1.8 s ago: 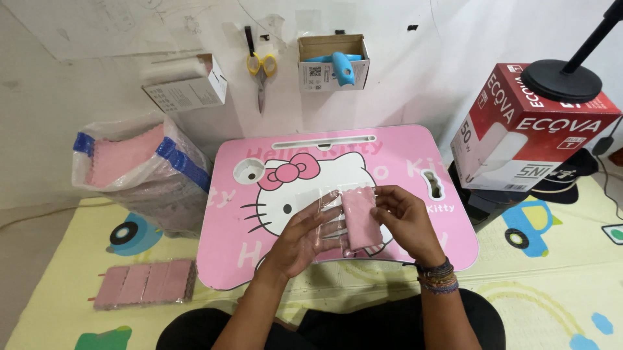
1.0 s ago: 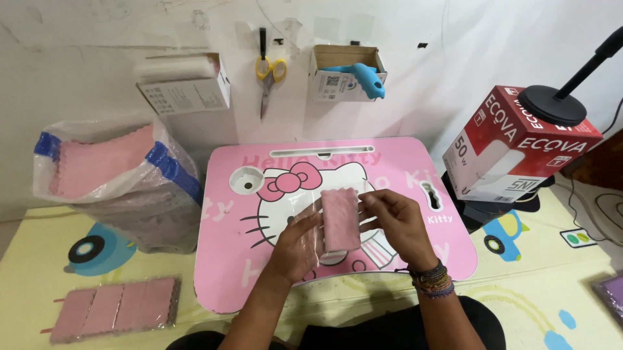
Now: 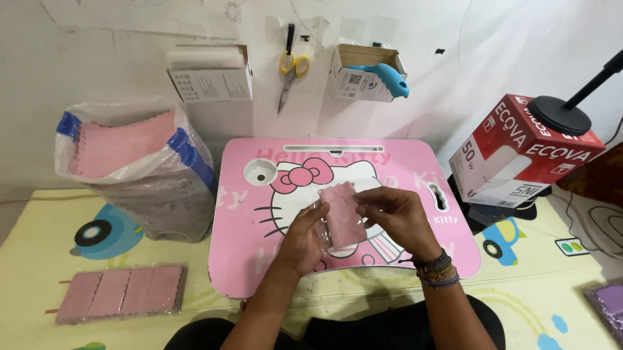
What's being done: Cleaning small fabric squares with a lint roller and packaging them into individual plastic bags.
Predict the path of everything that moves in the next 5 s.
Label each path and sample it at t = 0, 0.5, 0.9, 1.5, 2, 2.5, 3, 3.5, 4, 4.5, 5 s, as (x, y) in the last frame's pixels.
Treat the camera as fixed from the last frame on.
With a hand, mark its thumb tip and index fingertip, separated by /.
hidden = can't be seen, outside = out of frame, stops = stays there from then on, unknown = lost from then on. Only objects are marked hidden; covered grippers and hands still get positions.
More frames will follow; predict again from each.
folded pink cloth in clear plastic bag: (343, 215) (335, 214) (337, 212) (323, 198) (333, 218) (330, 221) (331, 221) (335, 223) stops
left hand: (329, 204)/(336, 205) (329, 200)/(342, 200) (332, 195)/(349, 199) (305, 190)/(315, 188) (315, 203)/(314, 191) (319, 207)/(316, 199) (314, 207)/(315, 199) (314, 213)/(316, 200) (309, 210)/(313, 201) (303, 209)/(312, 204) (315, 211)/(311, 195)
right hand: (359, 211)/(356, 196) (361, 212)/(355, 196) (363, 211)/(355, 195) (376, 204)/(389, 179) (359, 202)/(353, 193) (354, 208)/(349, 197) (359, 208)/(356, 197) (359, 211)/(357, 200) (363, 211)/(360, 200) (373, 211)/(363, 202) (360, 212)/(359, 194)

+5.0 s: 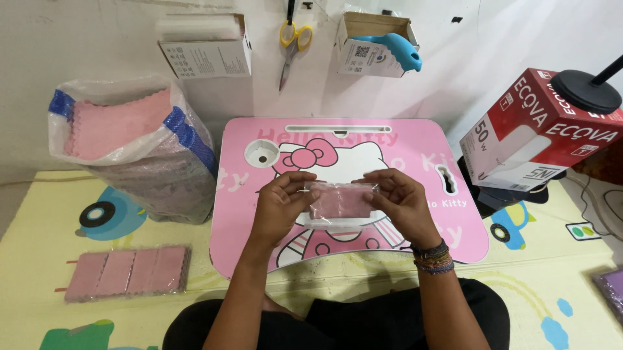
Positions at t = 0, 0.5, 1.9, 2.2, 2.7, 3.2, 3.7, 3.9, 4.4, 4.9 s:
folded pink cloth in clear plastic bag: (341, 202) (342, 195) (368, 186) (360, 189) (359, 191) (315, 168) (122, 223) (118, 256) (134, 266) (140, 265)
left hand: (318, 194)/(314, 177) (323, 195)/(319, 180) (328, 195)/(342, 175) (342, 202)/(324, 171) (335, 199)/(323, 168) (292, 186)/(281, 158) (100, 252)/(86, 240) (97, 275)/(86, 264) (121, 284)/(113, 278) (130, 284)/(121, 279)
right hand: (365, 195)/(364, 176) (365, 200)/(365, 166) (391, 181)/(389, 178) (383, 182)/(386, 180) (385, 184)/(394, 171) (363, 183)/(365, 168) (280, 216)/(282, 189) (252, 223)/(259, 194) (251, 225)/(249, 202) (252, 225)/(249, 201)

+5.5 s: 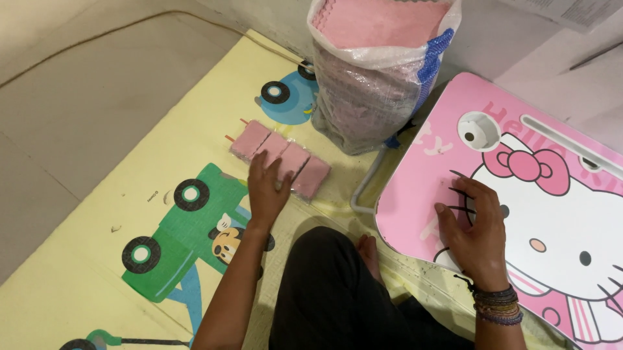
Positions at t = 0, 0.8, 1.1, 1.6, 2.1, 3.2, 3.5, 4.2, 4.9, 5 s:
grey scalloped fabric square: hidden hidden hidden hidden hidden hidden (484, 283) (546, 254) (544, 249) (544, 249)
left hand: (292, 172)/(281, 158) (305, 163)/(297, 147) (346, 48)/(353, 28) (338, 41)/(335, 44) (342, 34)/(335, 42) (463, 77)/(452, 77) (520, 283)/(520, 276) (509, 277)/(511, 256) (497, 265)/(497, 245) (494, 264)/(494, 244)
right hand: (442, 208)/(455, 183) (442, 206)/(458, 184) (444, 208)/(460, 183) (444, 207)/(461, 183) (445, 208)/(460, 184) (471, 203)/(526, 164) (505, 285)/(515, 255) (586, 309)/(598, 296) outside outside

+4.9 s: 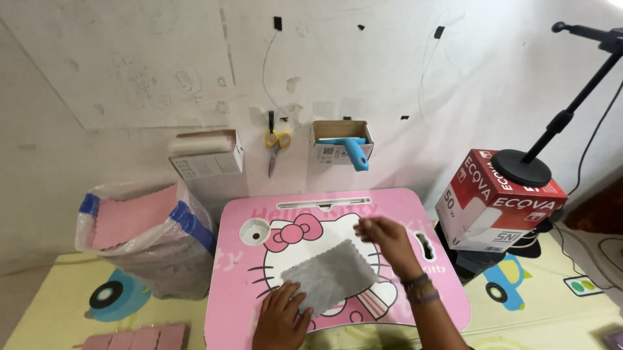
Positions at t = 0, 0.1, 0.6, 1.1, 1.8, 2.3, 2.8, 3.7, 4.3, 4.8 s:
blue lint roller: (351, 149) (351, 149) (351, 149) (351, 149) (351, 149) (349, 148) (372, 213) (341, 256) (334, 307) (317, 274)
left hand: (310, 310)/(305, 295) (310, 310)/(305, 295) (311, 304)/(304, 295) (310, 309)/(304, 296) (310, 309)/(306, 295) (309, 303)/(303, 290) (312, 311)/(306, 295) (316, 317)/(308, 303) (286, 306)/(295, 291) (273, 302)/(281, 285)
right hand: (366, 222)/(358, 222) (370, 193)/(356, 197) (376, 150)/(347, 165) (361, 267)/(356, 263) (376, 163)/(351, 174) (356, 143)/(346, 147) (400, 247)/(396, 222) (354, 273)/(351, 260) (348, 339)/(341, 312) (328, 306)/(324, 276)

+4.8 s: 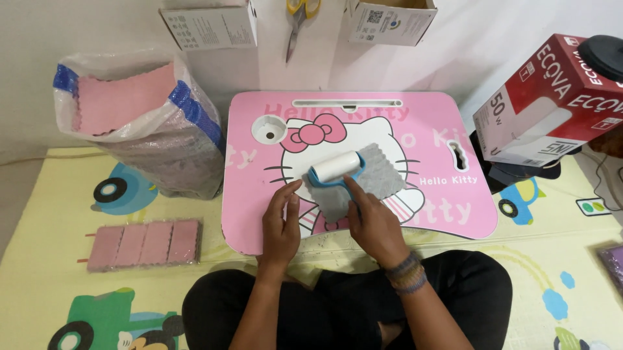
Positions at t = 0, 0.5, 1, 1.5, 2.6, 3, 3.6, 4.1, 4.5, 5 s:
blue lint roller: (340, 174) (344, 217) (320, 179) (338, 209) (367, 196) (349, 162) (361, 184) (367, 193) (388, 189) (373, 162)
left hand: (295, 197)/(301, 182) (284, 196)/(292, 181) (282, 195)/(284, 178) (283, 195)/(282, 178) (331, 214)/(322, 198) stops
right hand: (350, 206)/(347, 176) (358, 248)/(349, 217) (332, 207)/(326, 185) (354, 238)/(343, 216) (383, 221)/(374, 198) (364, 183)/(356, 167) (378, 208)/(369, 190) (385, 222)/(374, 200) (405, 214)/(397, 196) (389, 184)/(382, 169)

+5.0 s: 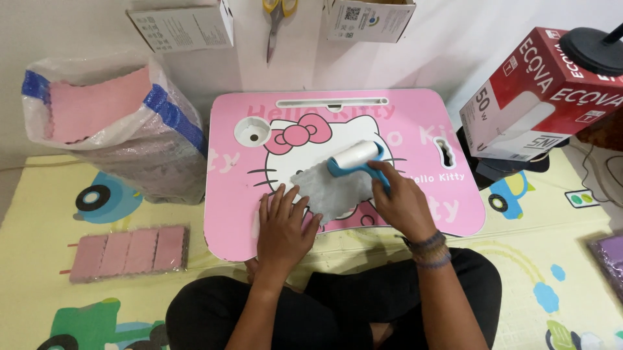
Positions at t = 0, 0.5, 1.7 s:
blue lint roller: (359, 162) (391, 185) (366, 148)
right hand: (375, 185)/(368, 169) (412, 207)/(403, 186) (385, 160)/(377, 148)

